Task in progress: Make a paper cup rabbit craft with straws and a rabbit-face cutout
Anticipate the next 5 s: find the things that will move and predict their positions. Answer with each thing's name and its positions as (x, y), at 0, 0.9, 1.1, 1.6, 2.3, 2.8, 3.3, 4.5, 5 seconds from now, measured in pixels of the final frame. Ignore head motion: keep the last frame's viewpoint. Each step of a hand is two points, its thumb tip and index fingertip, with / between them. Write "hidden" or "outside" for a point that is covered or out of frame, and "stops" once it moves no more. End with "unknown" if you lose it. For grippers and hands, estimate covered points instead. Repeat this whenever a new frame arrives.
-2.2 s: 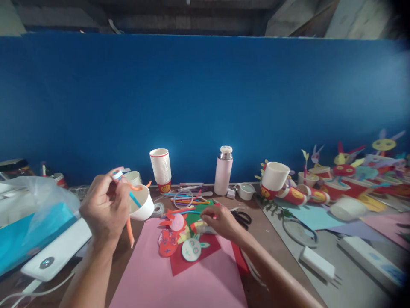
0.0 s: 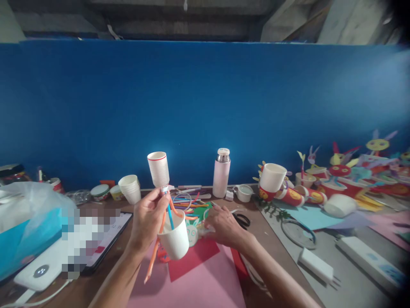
white paper cup with orange and blue straws: (174, 234) (179, 255) (183, 262) (189, 260) (189, 258) (187, 266) (196, 277) (182, 288) (187, 290)
glue stick: (206, 229) (204, 199) (201, 201) (189, 203) (188, 203) (194, 206) (213, 227) (211, 229) (215, 234)
left hand: (170, 195)/(171, 189) (184, 202)/(188, 195) (191, 208)/(198, 198) (192, 206)/(196, 195) (192, 207)/(195, 198) (202, 219)/(208, 219) (217, 250)/(223, 258) (207, 259)/(219, 265) (209, 263)/(221, 267)
right hand: (205, 235)/(207, 229) (207, 208)/(200, 202) (205, 209)/(200, 203) (197, 220)/(198, 213) (197, 219)/(202, 223) (207, 225)/(205, 224) (205, 213)/(213, 219) (214, 216)/(210, 218) (211, 221)/(217, 227)

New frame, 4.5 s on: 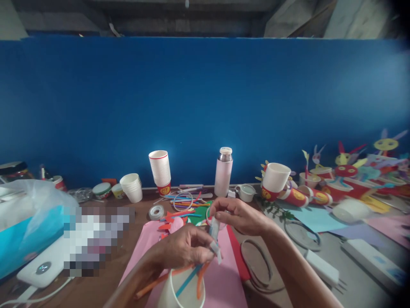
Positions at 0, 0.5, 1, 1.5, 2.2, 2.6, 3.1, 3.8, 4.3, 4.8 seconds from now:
white paper cup with orange and blue straws: (184, 288) (189, 291) (187, 290) (184, 291) (186, 289) (195, 289) (190, 282) (185, 279) (178, 273) (180, 276)
glue stick: (214, 229) (217, 234) (214, 232) (212, 227) (208, 220) (213, 213) (222, 197) (217, 197) (215, 222) (215, 206)
left hand: (210, 259)/(222, 265) (211, 264)/(224, 268) (211, 263)/(223, 267) (210, 258)/(218, 264) (212, 252)/(216, 260) (218, 246)/(219, 258) (212, 237)/(218, 244) (206, 226)/(213, 225) (198, 219)/(206, 222) (198, 220)/(206, 223)
right hand: (217, 216)/(213, 217) (214, 221)/(220, 227) (212, 223)/(217, 226) (212, 210)/(211, 220) (212, 201)/(209, 217) (218, 197)/(208, 202) (224, 189)/(218, 193) (217, 195)/(211, 200) (219, 224)/(219, 224) (216, 211)/(208, 204)

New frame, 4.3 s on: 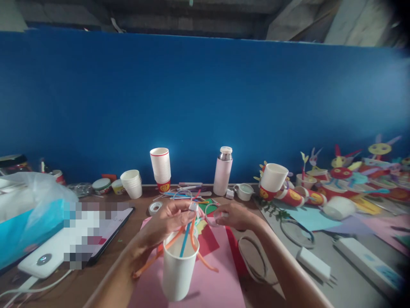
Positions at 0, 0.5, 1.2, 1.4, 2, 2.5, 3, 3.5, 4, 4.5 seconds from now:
white paper cup with orange and blue straws: (179, 264) (181, 267) (197, 265) (198, 249) (199, 248) (199, 249) (200, 250) (200, 249) (195, 248) (188, 247)
glue stick: (213, 219) (215, 203) (201, 206) (196, 199) (194, 199) (195, 199) (196, 199) (196, 200) (217, 183) (216, 203)
left hand: (199, 213)/(206, 217) (199, 215)/(206, 218) (207, 215)/(216, 215) (199, 205)/(205, 196) (196, 203)/(200, 191) (198, 205)/(202, 193) (198, 205)/(202, 193) (198, 205)/(201, 193) (197, 203)/(202, 200) (193, 203)/(197, 203)
right hand: (218, 221)/(218, 221) (215, 207)/(208, 201) (206, 217)/(205, 185) (202, 212)/(203, 205) (205, 209)/(204, 216) (210, 201)/(209, 223) (212, 199)/(209, 222) (211, 199)/(205, 218) (226, 188)/(220, 192) (219, 211)/(216, 199)

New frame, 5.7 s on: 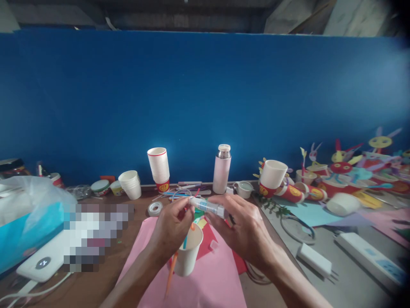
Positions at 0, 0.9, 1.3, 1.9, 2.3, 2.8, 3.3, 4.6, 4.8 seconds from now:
white paper cup with orange and blue straws: (188, 248) (188, 247) (189, 247) (189, 247) (189, 248) (187, 249) (176, 244) (173, 248) (179, 262)
glue stick: (208, 207) (210, 208) (213, 208) (215, 207) (210, 208) (224, 194) (216, 186) (216, 231) (216, 228)
left hand: (192, 206)/(194, 216) (193, 208)/(195, 218) (194, 209)/(194, 219) (194, 207)/(193, 218) (195, 207)/(196, 219) (191, 205)/(196, 206) (179, 196)/(182, 199) (180, 197)/(185, 198) (189, 204)/(195, 209)
right hand: (211, 214)/(208, 203) (213, 213)/(209, 204) (214, 212)/(211, 205) (213, 211)/(212, 202) (210, 213)/(207, 204) (225, 198)/(222, 191) (224, 189)/(222, 191) (223, 230)/(221, 226) (221, 206)/(215, 205)

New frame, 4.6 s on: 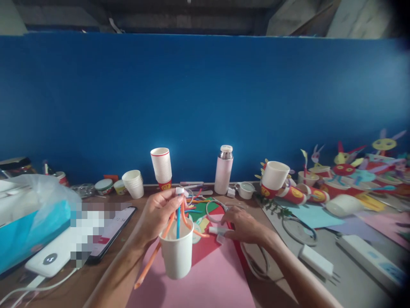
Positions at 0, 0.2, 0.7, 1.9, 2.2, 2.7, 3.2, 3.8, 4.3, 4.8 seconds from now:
white paper cup with orange and blue straws: (177, 246) (183, 260) (189, 268) (193, 269) (194, 269) (192, 270) (193, 275) (193, 274) (196, 264) (197, 261)
left hand: (184, 197)/(188, 198) (193, 204)/(198, 208) (208, 219)/(208, 230) (210, 218)/(212, 221) (211, 219)/(212, 223) (209, 219)/(212, 225) (213, 225)/(211, 235) (212, 227)/(216, 235) (213, 227)/(218, 238) (214, 225)/(222, 230)
right hand: (225, 230)/(223, 226) (223, 206)/(218, 206) (216, 219)/(207, 215) (218, 218)/(211, 220) (217, 219)/(212, 222) (218, 215)/(213, 219) (220, 216)/(213, 219) (215, 217)/(210, 216) (218, 220)/(210, 213) (222, 201)/(216, 197)

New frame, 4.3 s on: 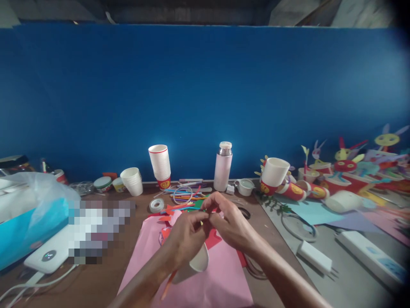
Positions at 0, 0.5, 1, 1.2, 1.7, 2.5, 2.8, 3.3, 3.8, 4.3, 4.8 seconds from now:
white paper cup with orange and blue straws: (193, 261) (194, 258) (193, 266) (194, 266) (197, 263) (200, 262) (196, 250) (202, 247) (202, 250) (200, 256) (199, 255)
left hand: (211, 224)/(216, 235) (212, 222)/(220, 227) (208, 213)/(213, 214) (210, 215)/(214, 214) (214, 219)/(222, 213) (206, 212)/(213, 221) (193, 196)/(200, 195) (203, 201)/(208, 199) (203, 203)/(206, 197) (201, 208)/(197, 210) (201, 205)/(199, 209)
right hand: (216, 217)/(207, 210) (220, 197)/(214, 194) (210, 212)/(207, 205) (208, 213)/(206, 205) (212, 211)/(210, 209) (212, 216)/(208, 205) (213, 197)/(208, 196) (205, 201)/(203, 205) (208, 205)/(205, 211) (205, 210)/(205, 216) (205, 207)/(208, 215)

